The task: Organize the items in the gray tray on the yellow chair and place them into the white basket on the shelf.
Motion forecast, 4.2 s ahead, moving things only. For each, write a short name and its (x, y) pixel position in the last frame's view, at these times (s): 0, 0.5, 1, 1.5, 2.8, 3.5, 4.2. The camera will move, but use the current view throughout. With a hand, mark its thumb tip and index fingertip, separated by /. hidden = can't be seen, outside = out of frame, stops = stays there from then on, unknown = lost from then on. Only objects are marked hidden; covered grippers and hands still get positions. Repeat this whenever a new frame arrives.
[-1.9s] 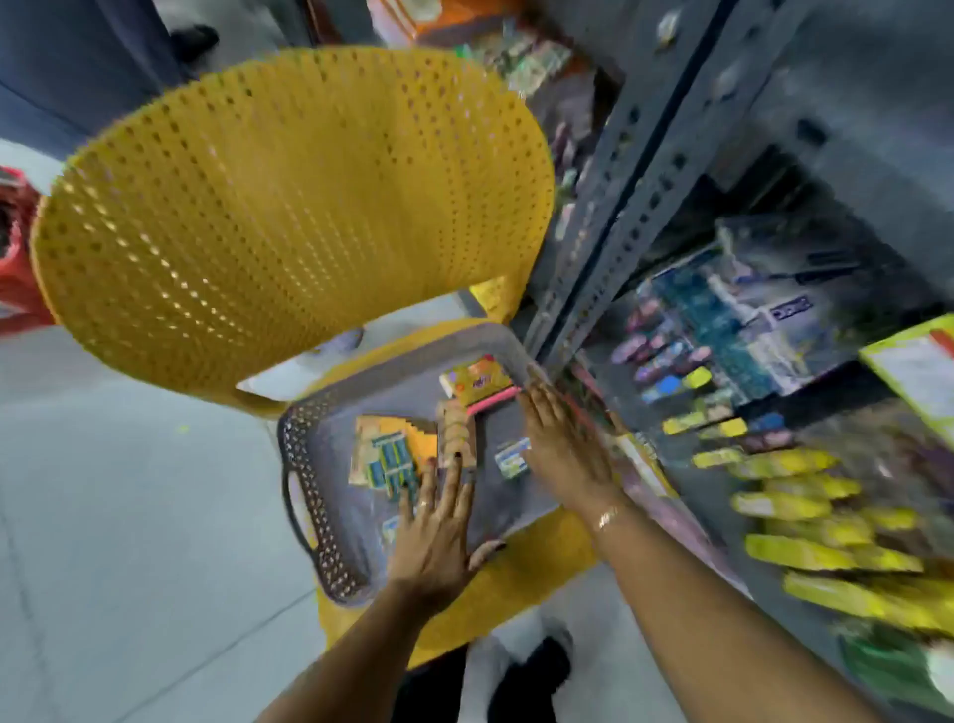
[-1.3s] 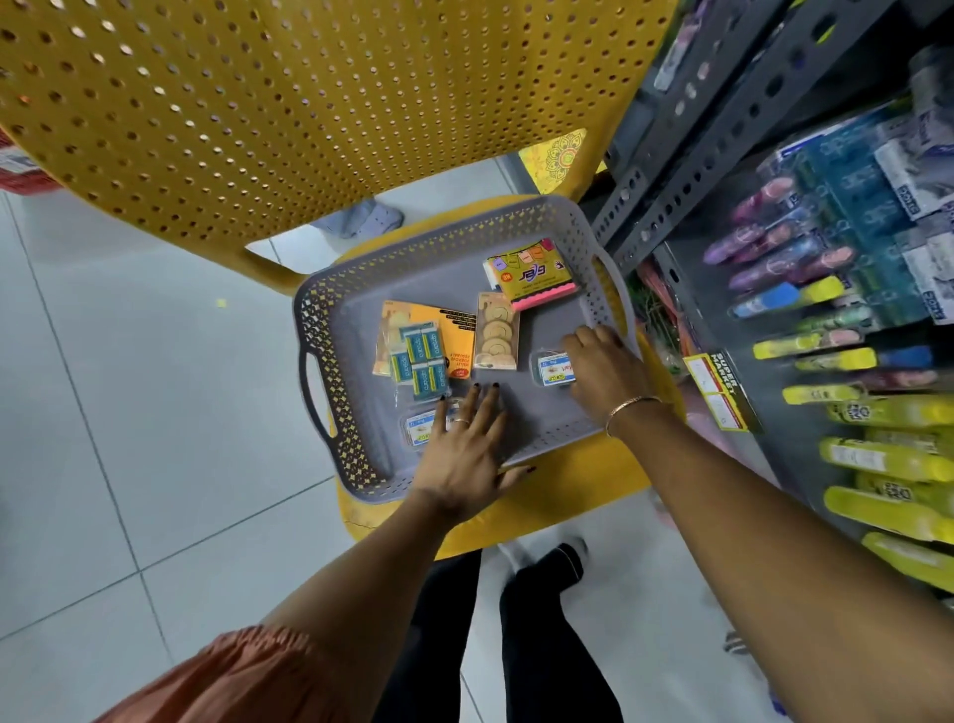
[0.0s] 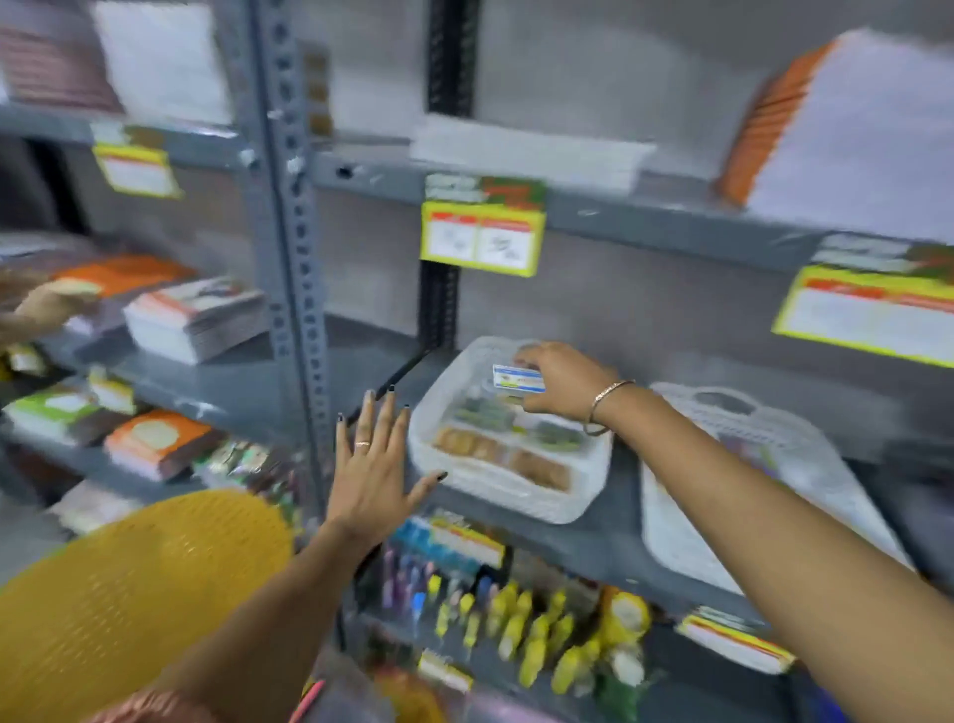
small clear box with blue-white label: (517, 379) outside outside outside hidden hidden hidden
left hand: (464, 455)/(419, 418) (920, 515)/(815, 460) outside outside (754, 719)/(717, 634) outside outside
right hand: (538, 399)/(537, 364) outside outside outside (726, 459)/(715, 427) (331, 640)/(331, 617) outside

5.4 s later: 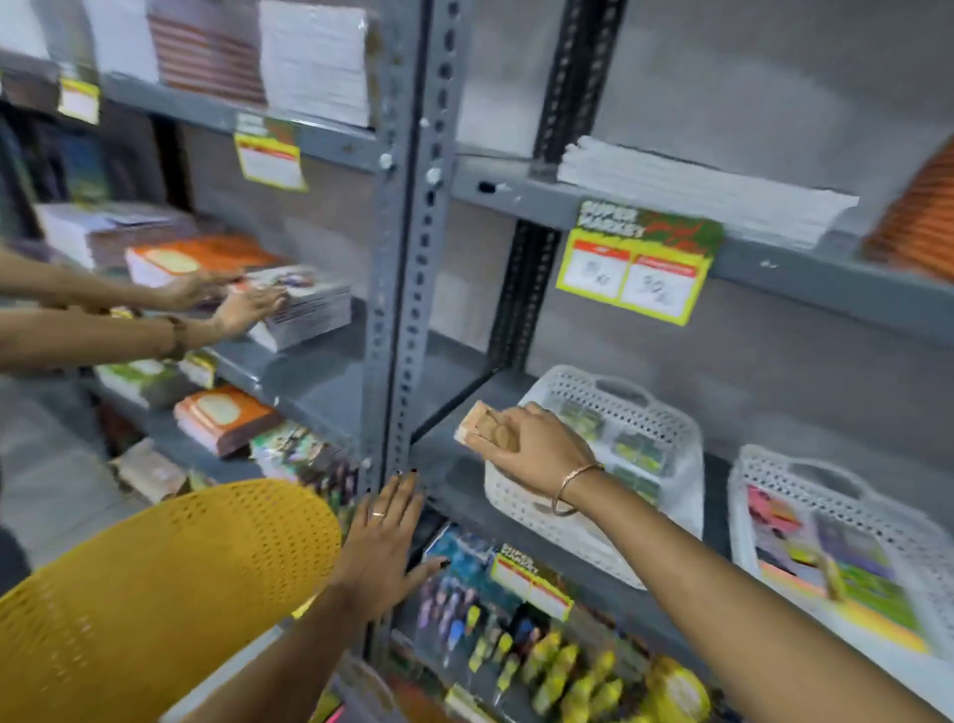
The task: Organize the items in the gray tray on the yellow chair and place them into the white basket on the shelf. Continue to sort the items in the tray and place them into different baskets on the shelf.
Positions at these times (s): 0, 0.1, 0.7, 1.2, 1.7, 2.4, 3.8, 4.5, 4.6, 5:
tan packet with round discs: (484, 428) (527, 428) (534, 464) (539, 466) stops
pack of small green-blue boxes: hidden hidden hidden hidden hidden outside (511, 397) (627, 475) stops
left hand: (447, 542)/(412, 516) (470, 532)/(438, 500) (482, 513)/(459, 483) (466, 531)/(453, 478) outside outside (463, 541)/(432, 495) (494, 518)/(465, 457) stops
right hand: (475, 440)/(505, 445) (507, 440)/(539, 440) (521, 478)/(536, 450) (512, 442)/(514, 403) (346, 621)/(331, 596) outside (518, 421)/(528, 375) (629, 494)/(619, 452) (628, 496)/(617, 452) (627, 505)/(611, 454)

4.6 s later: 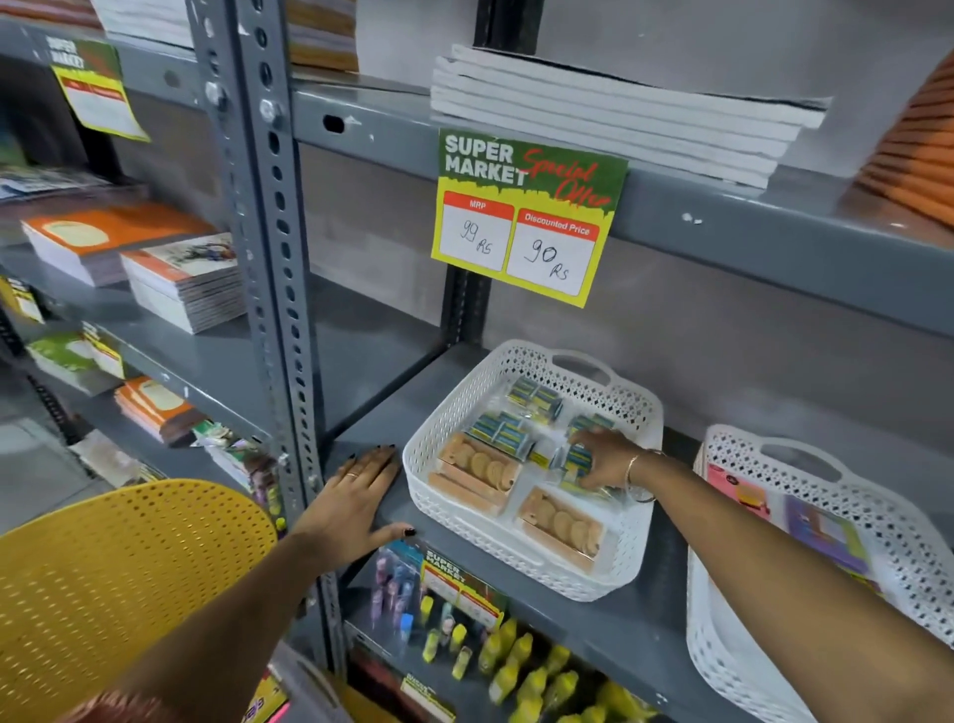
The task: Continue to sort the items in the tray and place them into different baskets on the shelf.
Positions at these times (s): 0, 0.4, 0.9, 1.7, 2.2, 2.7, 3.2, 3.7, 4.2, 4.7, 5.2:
orange sticky note pack: outside outside outside outside outside outside (230, 611) (612, 441) (780, 618) (735, 624) (770, 646)
left hand: (414, 524)/(395, 449) (414, 527)/(396, 448) (342, 565)/(318, 513) outside outside outside outside (534, 628)/(511, 522) (701, 710)/(638, 634) (688, 707)/(668, 596) (675, 708)/(663, 610)
right hand: (577, 488)/(570, 437) (576, 498)/(562, 439) (366, 410)/(379, 401) outside outside outside (197, 661)/(226, 572) (588, 490)/(617, 430) (773, 658)/(782, 574) (730, 657)/(732, 599) (697, 517)/(689, 506)

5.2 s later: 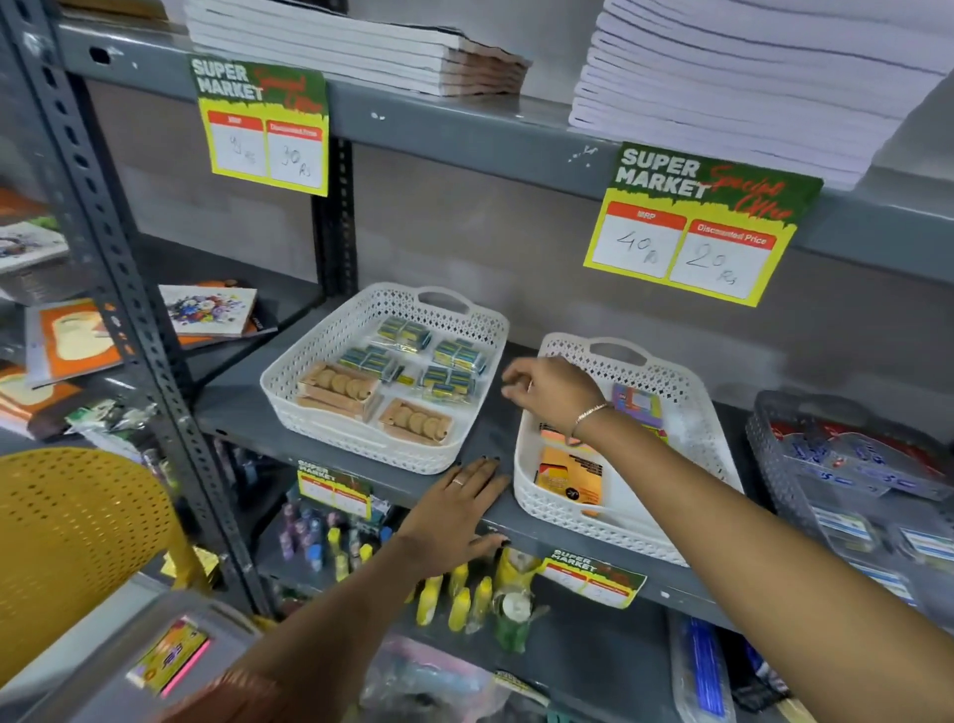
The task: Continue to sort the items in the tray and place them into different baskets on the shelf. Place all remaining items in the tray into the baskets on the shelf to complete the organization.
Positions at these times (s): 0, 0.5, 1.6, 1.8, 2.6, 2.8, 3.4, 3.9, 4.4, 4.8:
tan packet with round discs: outside outside outside outside (128, 397) (259, 346) (409, 405) (402, 403) (414, 410) (414, 410)
left hand: (502, 533)/(498, 471) (252, 681)/(227, 617) outside outside (190, 518)/(163, 490) (248, 472)/(223, 435) (279, 445)/(256, 434) (280, 458)/(265, 422) (183, 530)/(162, 504) outside
right hand: (500, 384)/(499, 380) (230, 465)/(230, 466) outside outside (142, 417)/(166, 399) (263, 376)/(285, 363) (407, 435)/(418, 394) (397, 431)/(401, 371) (154, 405)/(144, 368) (149, 617)/(129, 601)

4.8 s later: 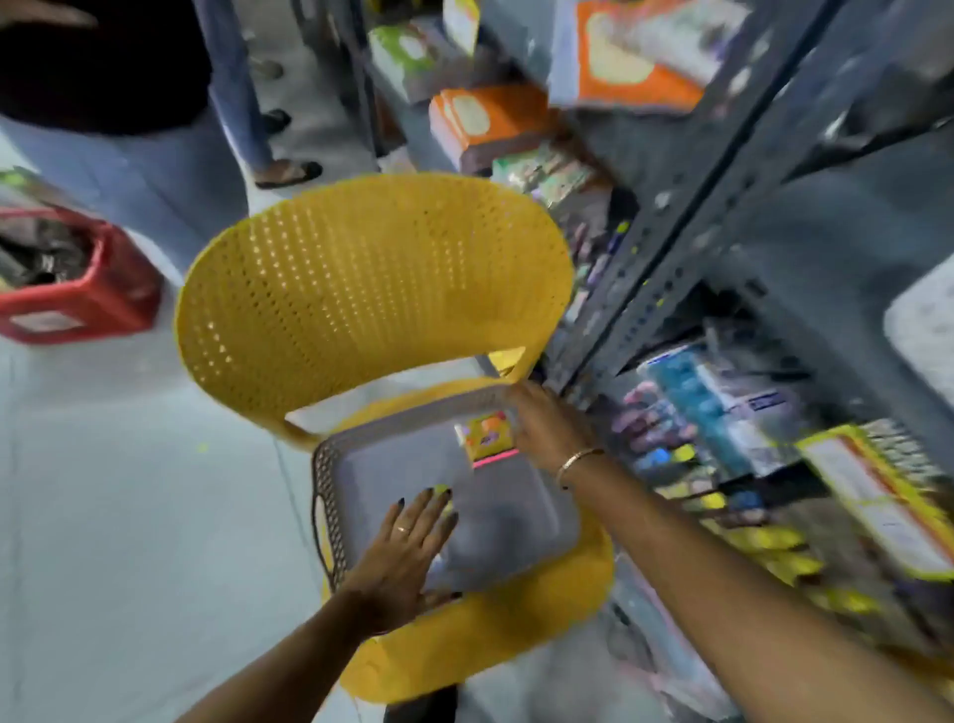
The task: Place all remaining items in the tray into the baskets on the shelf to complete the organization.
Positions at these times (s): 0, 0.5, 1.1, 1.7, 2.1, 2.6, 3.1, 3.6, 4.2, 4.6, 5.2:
yellow and pink sticky note pack: (487, 438) (479, 443) (485, 417) outside hidden outside outside hidden hidden hidden hidden
small clear box with blue-white label: (419, 559) (419, 559) (419, 559) (419, 559) (419, 559) (419, 559) (419, 559) (419, 559) (419, 559) (412, 564) (435, 547)
left hand: (465, 591)/(449, 527) (450, 642)/(439, 575) (449, 628)/(436, 554) (796, 632)/(792, 495) outside outside outside outside (427, 598)/(403, 534) (398, 627)/(381, 565) (407, 623)/(382, 559)
right hand: (517, 425)/(504, 393) (485, 469)/(476, 418) (478, 451)/(489, 393) outside unknown

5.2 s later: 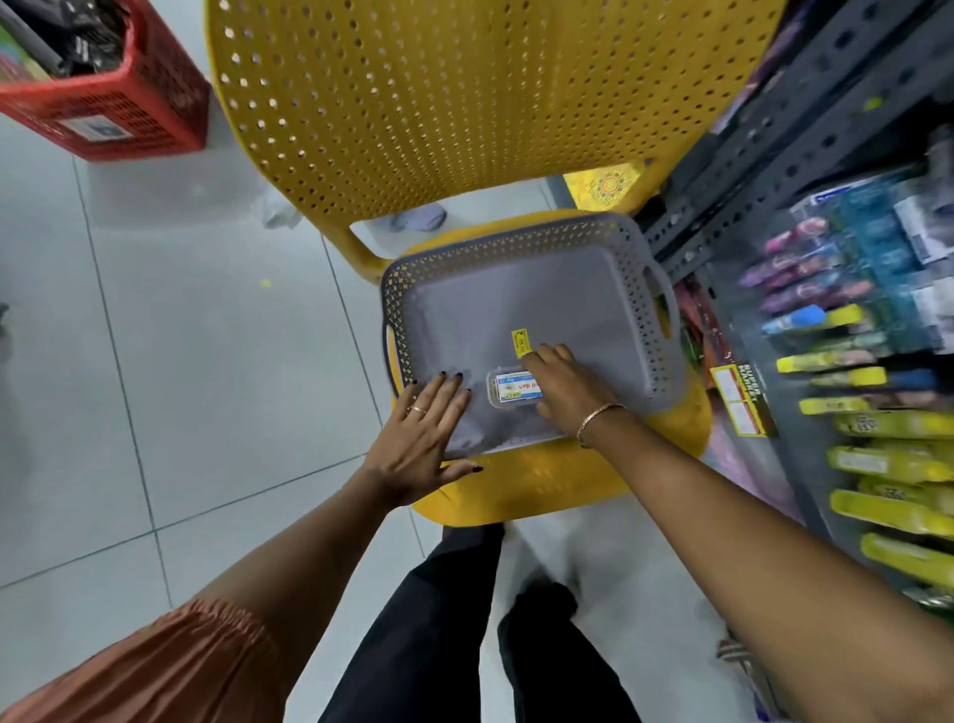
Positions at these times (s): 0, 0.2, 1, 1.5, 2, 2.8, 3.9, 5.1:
small clear box with blue-white label: (516, 388) (591, 364) hidden hidden hidden hidden hidden hidden
left hand: (485, 455)/(457, 393) (536, 457)/(496, 380) unknown
right hand: (547, 394)/(532, 360) (629, 372)/(613, 332) unknown

